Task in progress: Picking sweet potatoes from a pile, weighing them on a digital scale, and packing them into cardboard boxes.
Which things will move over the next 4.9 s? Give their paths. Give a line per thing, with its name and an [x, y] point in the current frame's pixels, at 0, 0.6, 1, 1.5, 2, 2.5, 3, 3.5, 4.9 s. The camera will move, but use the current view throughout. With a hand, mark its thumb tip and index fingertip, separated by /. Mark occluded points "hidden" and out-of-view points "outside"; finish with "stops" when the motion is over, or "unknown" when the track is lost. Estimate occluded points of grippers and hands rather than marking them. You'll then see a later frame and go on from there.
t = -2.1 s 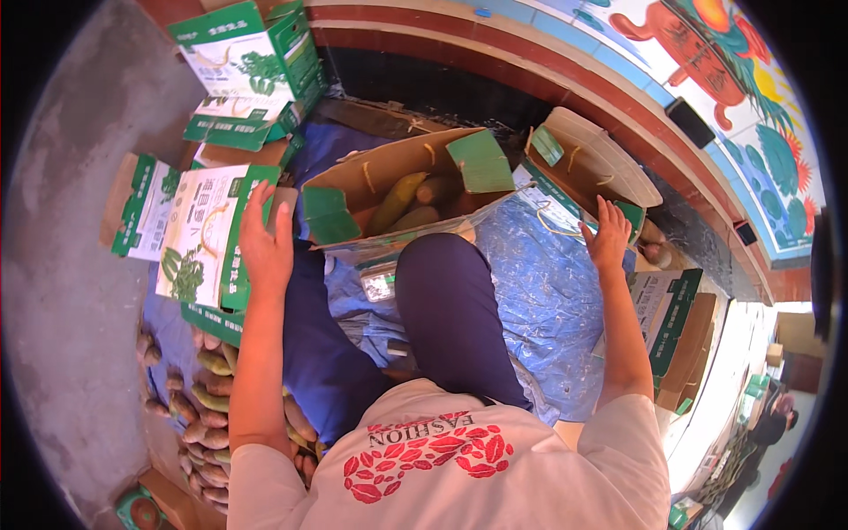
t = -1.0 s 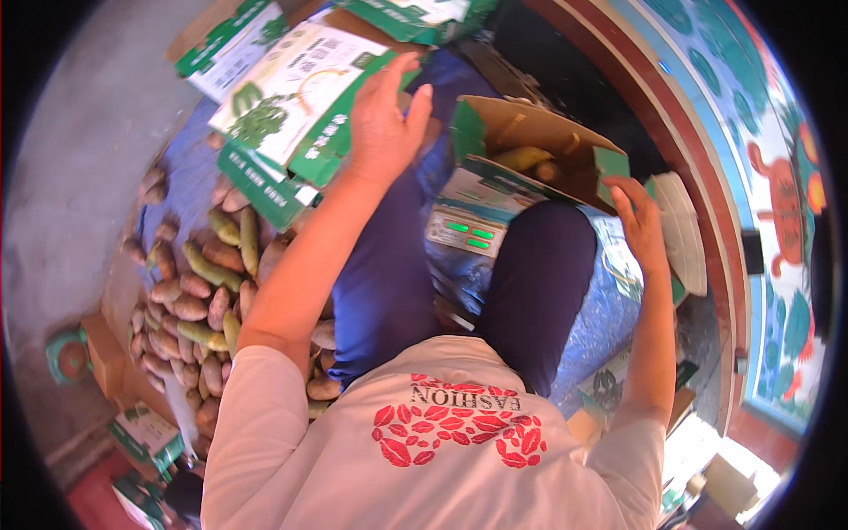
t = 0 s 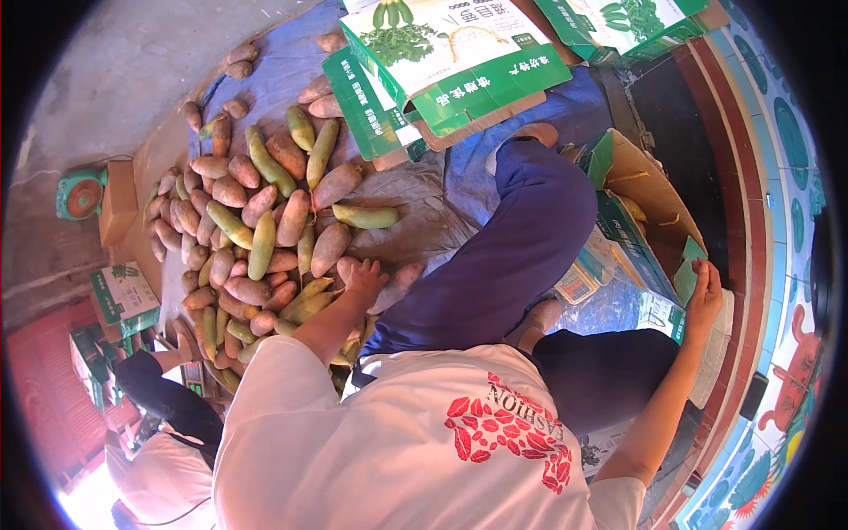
plump brown sweet potato: [352, 270] [337, 245] [387, 133] [662, 172] [633, 229] hidden hidden hidden hidden
left hand: [374, 296]/[386, 275] [373, 259]/[352, 229] [388, 146]/[349, 114] [652, 194]/[655, 126] [650, 214]/[670, 176] [411, 164]/[408, 144] [344, 284]/[338, 271] [399, 288]/[397, 257] [397, 296]/[398, 271]
right hand: [704, 265]/[698, 260] [697, 262]/[693, 261] [666, 272]/[671, 279] [656, 276]/[662, 285] [649, 282]/[658, 286] [643, 287]/[657, 286] [651, 282]/[664, 282] [655, 284]/[668, 282] [660, 285]/[671, 285]

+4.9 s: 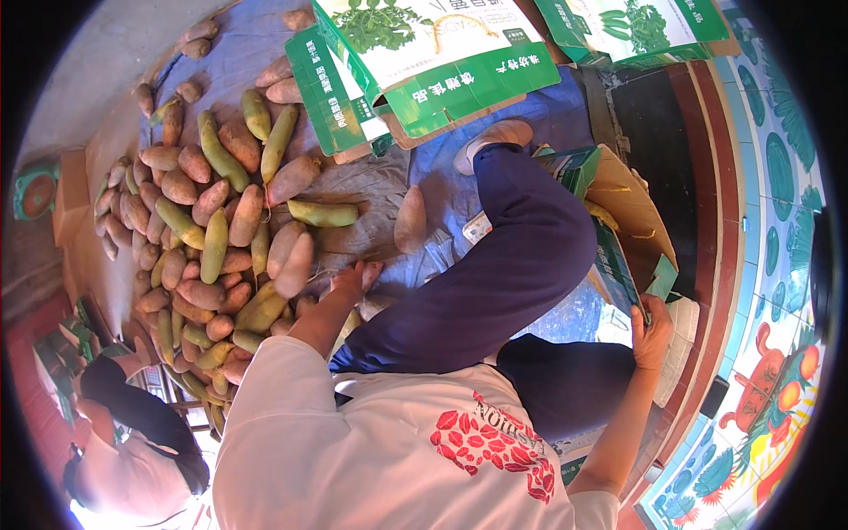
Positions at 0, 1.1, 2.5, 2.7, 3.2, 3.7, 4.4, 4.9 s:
short green radish: [322, 212] [322, 212] [340, 208] [349, 207] [331, 210] [320, 196] [634, 183] [608, 254]
left hand: [355, 293]/[355, 266] [286, 244]/[257, 225] [345, 217]/[329, 190] [351, 222]/[346, 194] [335, 228]/[319, 202] [330, 213]/[310, 191] [655, 228]/[694, 203] [631, 164]/[654, 121]
right hand: [632, 303]/[642, 301] [632, 303]/[643, 302] [631, 300]/[640, 299] [625, 305]/[638, 301] [647, 306]/[652, 302] [654, 308]/[655, 309] [655, 303]/[652, 304] [667, 299]/[663, 300]

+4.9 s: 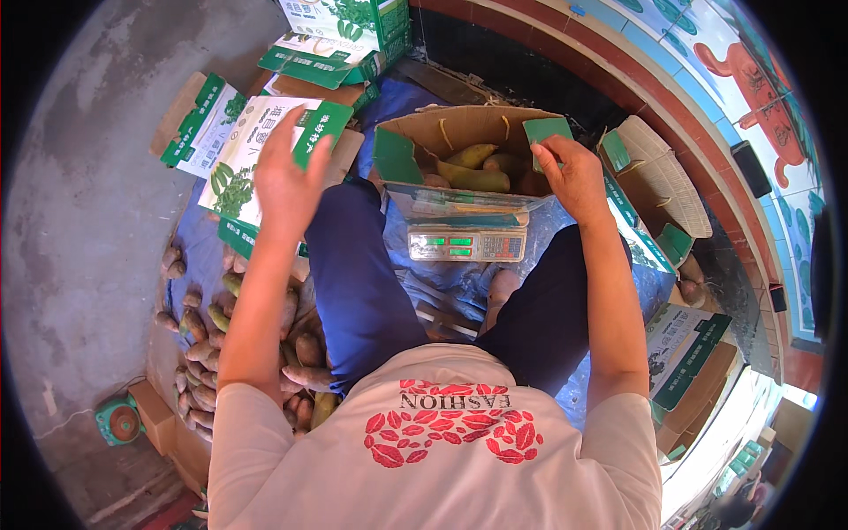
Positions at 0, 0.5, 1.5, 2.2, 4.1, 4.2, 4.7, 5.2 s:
left hand: [329, 141]/[303, 110] [272, 249]/[263, 245] [303, 292]/[298, 294] [346, 383]/[339, 371] [371, 339]/[372, 312] [372, 338]/[373, 311] [357, 345]/[353, 321] [361, 344]/[362, 332]

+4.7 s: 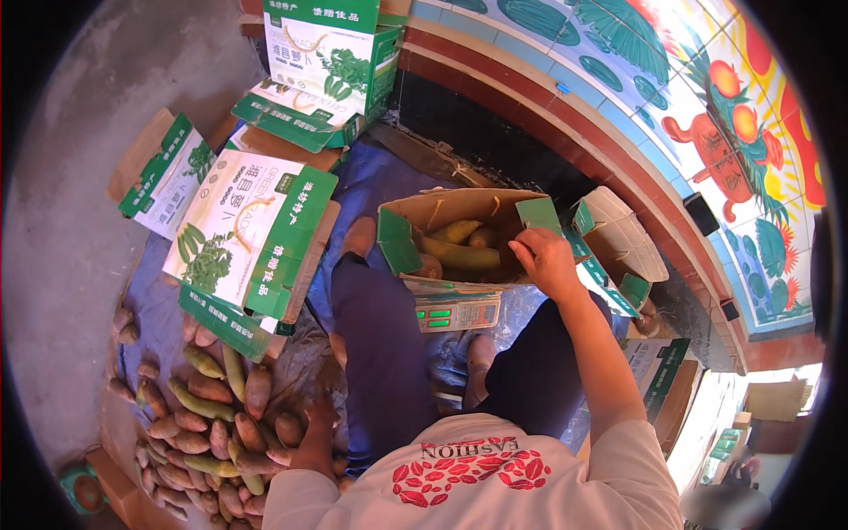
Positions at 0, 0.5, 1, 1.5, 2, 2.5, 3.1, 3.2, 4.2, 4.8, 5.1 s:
tapered reddish sweet potato: hidden hidden [317, 405] [308, 389] [299, 386] [258, 287] [469, 241] [471, 251] [445, 233] [430, 232] [430, 235]
left hand: [334, 418]/[326, 393] [339, 417]/[337, 404] [318, 408]/[310, 397] [321, 384]/[311, 377] [313, 386]/[304, 374] [252, 326]/[228, 296] [439, 245]/[449, 210] [436, 242]/[442, 206] [412, 254]/[406, 237] [423, 278]/[414, 268] [426, 282]/[416, 271]

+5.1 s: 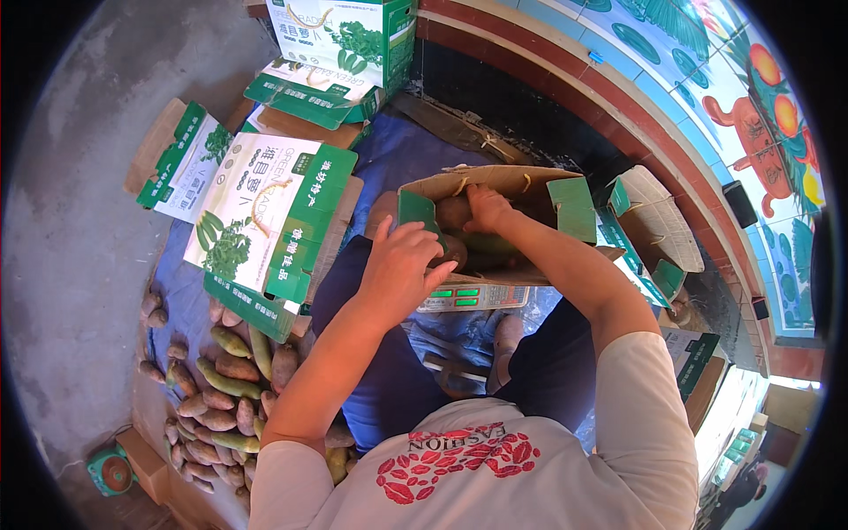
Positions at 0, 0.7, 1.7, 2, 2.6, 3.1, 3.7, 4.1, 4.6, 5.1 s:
tapered reddish sweet potato: [454, 212] [519, 210] [262, 383] [267, 408] [292, 393] [306, 433] [290, 403] stops
left hand: [446, 268]/[436, 256] [456, 256]/[447, 226] [272, 396]/[244, 388] [279, 417]/[257, 416] [301, 392]/[292, 383] [273, 283]/[265, 264] [301, 398]/[297, 393] [341, 447]/[327, 429] [302, 430]/[286, 416] [290, 418]/[286, 415]
right hand: [466, 231]/[474, 193] [527, 225]/[539, 186] [594, 232]/[584, 212] [601, 227]/[592, 213] [607, 237]/[599, 225] [563, 206]/[560, 195] [510, 186]/[503, 176] [516, 186]/[509, 177] [546, 184]/[544, 177] [568, 193]/[566, 186]

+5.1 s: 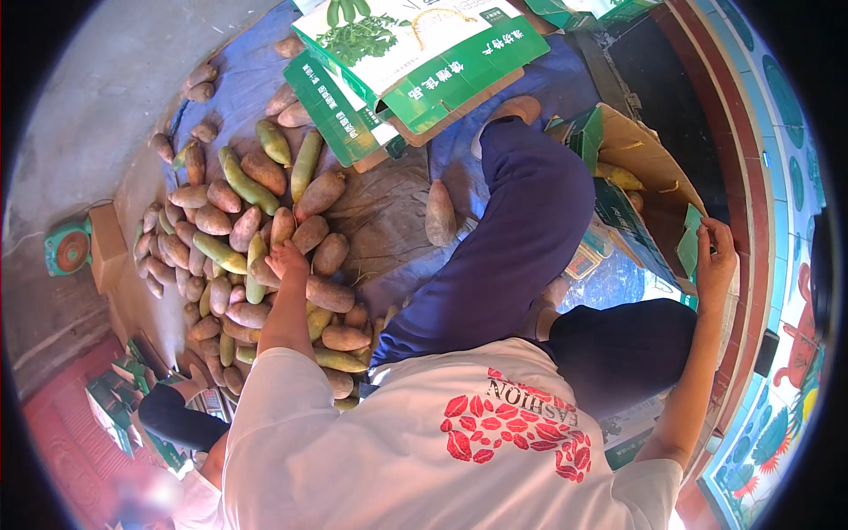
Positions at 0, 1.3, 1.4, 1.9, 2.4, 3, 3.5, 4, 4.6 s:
long green radish: [338, 360] [338, 360] [338, 360] [338, 360] [338, 360] [326, 307] [590, 113] [678, 152] [344, 211]
left hand: [290, 251]/[287, 246] [289, 237]/[286, 242] [284, 240]/[282, 244] [287, 318]/[275, 318] [315, 359]/[291, 336] [307, 315]/[285, 305] [397, 119]/[362, 97] [566, 121]/[528, 72] [290, 202]/[258, 204]
right hand: [704, 228]/[705, 222] [708, 231]/[709, 225] [709, 232]/[710, 225] [711, 223]/[711, 217] [708, 219]/[709, 213] [707, 222]/[709, 216] [708, 234]/[710, 229] [704, 251]/[707, 246] [699, 239]/[701, 233]

